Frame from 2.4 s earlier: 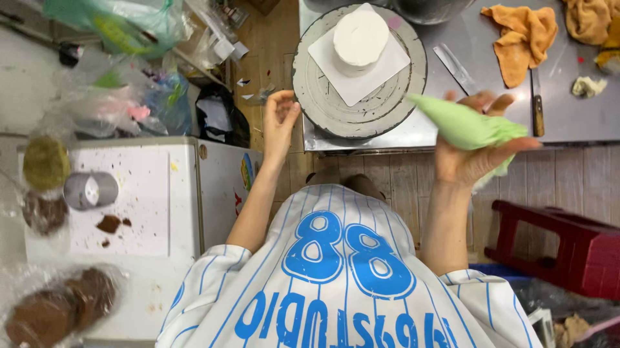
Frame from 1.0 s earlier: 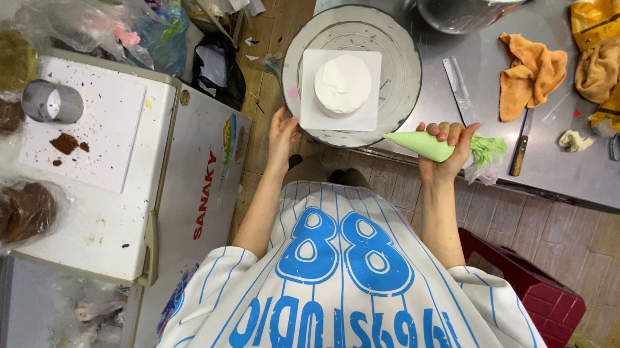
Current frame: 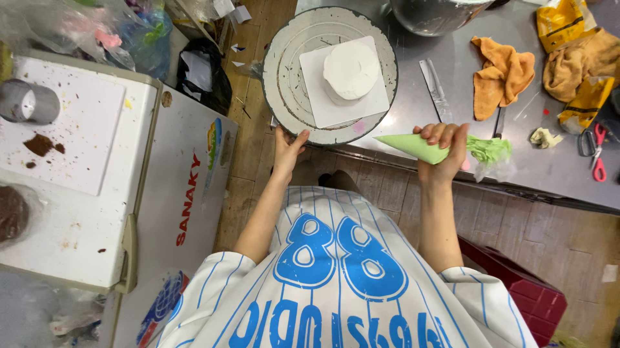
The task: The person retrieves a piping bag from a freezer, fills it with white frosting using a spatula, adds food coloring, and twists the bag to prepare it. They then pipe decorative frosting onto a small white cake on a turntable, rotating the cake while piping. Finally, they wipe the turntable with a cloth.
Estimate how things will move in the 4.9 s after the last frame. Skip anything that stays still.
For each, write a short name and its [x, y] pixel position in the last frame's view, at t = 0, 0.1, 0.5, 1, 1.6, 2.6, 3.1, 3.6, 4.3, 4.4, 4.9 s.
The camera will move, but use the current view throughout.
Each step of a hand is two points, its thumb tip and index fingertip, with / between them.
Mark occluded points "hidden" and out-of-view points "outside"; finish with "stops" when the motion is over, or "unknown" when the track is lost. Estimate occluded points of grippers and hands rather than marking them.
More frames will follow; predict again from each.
green frosting piping bag: [431, 149] [429, 151] [366, 181] [104, 280] outside outside outside outside hidden hidden hidden
clear piping bag for white frosting: hidden hidden hidden hidden outside outside outside outside [216, 274] [245, 251] [373, 270]
round cake turntable: [330, 75] [330, 75] [322, 95] stops
small white cake on square board: [350, 72] [350, 71] [346, 90] stops
chest freezer lid: hidden hidden hidden hidden hidden outside outside outside [44, 321] stops
left hand: [305, 131]/[288, 120] [304, 135]/[287, 125] [290, 192]/[286, 169] [127, 279]/[100, 274] outside outside outside outside [180, 275]/[190, 248] [241, 252]/[248, 228] [353, 229]/[360, 234]
right hand: [472, 127]/[444, 147] [444, 130]/[425, 150] [297, 183]/[305, 187] [84, 315]/[68, 288] [14, 311]/[13, 308] [17, 329]/[19, 324] outside outside/[172, 347] [251, 274]/[258, 281] [266, 272]/[271, 274] [392, 281]/[386, 270]

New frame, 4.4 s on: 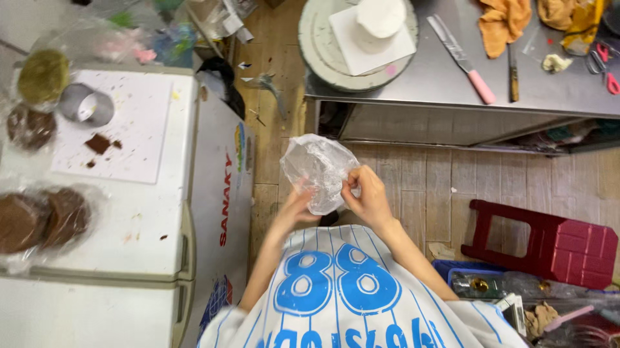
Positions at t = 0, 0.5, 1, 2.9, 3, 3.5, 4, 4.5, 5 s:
clear piping bag for white frosting: [318, 172] [443, 182] [513, 147] outside outside outside outside [377, 9] outside
left hand: [306, 194]/[305, 179] [412, 148]/[419, 154] [474, 106]/[487, 127] outside outside outside [390, 20]/[378, 18] [407, 26]/[384, 17] outside
right hand: [345, 182]/[352, 178] [463, 201]/[453, 193] [576, 187]/[566, 166] unknown

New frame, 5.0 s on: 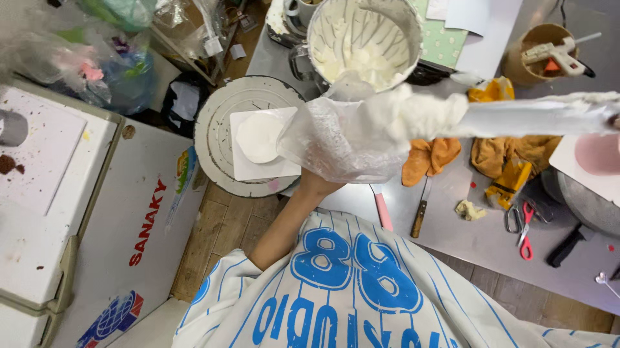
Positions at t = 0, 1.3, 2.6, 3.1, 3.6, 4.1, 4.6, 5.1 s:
clear piping bag for white frosting: [339, 140] [346, 165] [347, 137] [394, 154] [353, 177] [334, 170] [320, 165] [337, 152]
long pink-handled frosting spatula: [552, 116] hidden [484, 25] [448, 126] [415, 39] [384, 21] [407, 43] [489, 77]
left hand: [363, 164]/[345, 128] [349, 145]/[364, 137] [359, 133]/[363, 113] [397, 175]/[388, 143] [348, 169]/[349, 159] [317, 143]/[345, 136] [294, 134]/[321, 126] [303, 122]/[333, 111]

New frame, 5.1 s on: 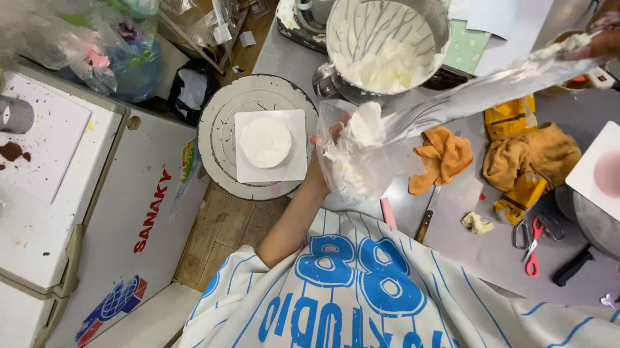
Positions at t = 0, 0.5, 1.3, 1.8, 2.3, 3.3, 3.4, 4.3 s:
clear piping bag for white frosting: [358, 159] [404, 171] [395, 198] [382, 199] [354, 226] [356, 218] [360, 216] [378, 196]
long pink-handled frosting spatula: [523, 82] [494, 128] [441, 170] [458, 65] [435, 52] stops
bright orange cloth: [440, 159] [440, 159] [440, 159] [440, 159] [440, 159] [440, 159] [440, 159] [431, 121]
small tan-orange cloth: [506, 164] [506, 164] [506, 164] [506, 164] [506, 164] [513, 164] [507, 164] [473, 159]
left hand: [326, 127]/[357, 115] [371, 148]/[400, 130] [396, 170]/[402, 168] [377, 184]/[377, 176] [339, 210]/[338, 203] [335, 210]/[336, 202] [338, 210]/[338, 202] [358, 192]/[359, 184]
right hand: [545, 50]/[554, 48] [533, 133]/[555, 118] [497, 160]/[509, 163] [449, 82]/[443, 65] unknown

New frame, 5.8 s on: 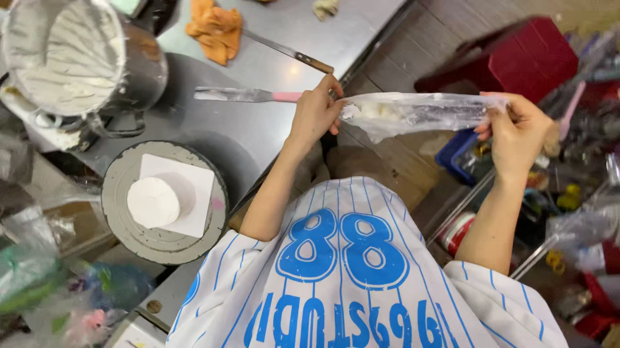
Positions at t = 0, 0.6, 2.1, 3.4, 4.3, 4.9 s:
clear piping bag for white frosting: [412, 114] [478, 145] outside outside outside outside
left hand: [344, 102]/[339, 94] [418, 114]/[423, 119] [513, 13]/[505, 11] [619, 4]/outside [590, 14]/outside outside
right hand: [491, 96]/[486, 97] [545, 151]/[547, 154] outside outside outside outside

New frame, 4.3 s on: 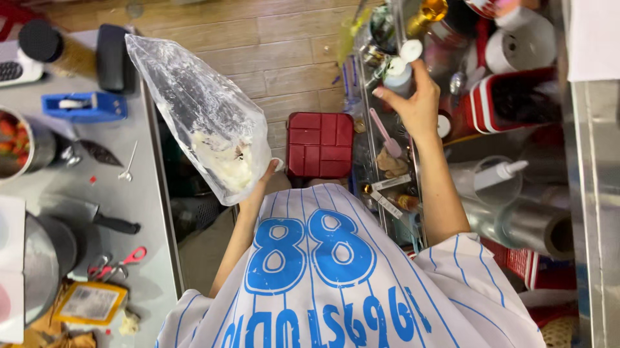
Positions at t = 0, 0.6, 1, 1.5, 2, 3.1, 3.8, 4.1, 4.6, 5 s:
clear piping bag for white frosting: [213, 130] [293, 110] [296, 98] [303, 102] [260, 115] [121, 253] outside outside outside outside
food coloring squeeze bottle: [399, 77] [361, 56] [335, 46] [340, 64] [443, 38] hidden hidden hidden hidden hidden
left hand: [265, 161]/[259, 148] [299, 141]/[299, 130] [300, 136]/[301, 124] [306, 140]/[304, 125] [293, 157]/[278, 135] outside outside outside outside outside
right hand: [379, 90]/[402, 63] [343, 75]/[321, 72] [326, 82]/[295, 62] [335, 89]/[327, 46] [427, 24]/[465, 5] [199, 284]/[181, 275] outside outside outside outside

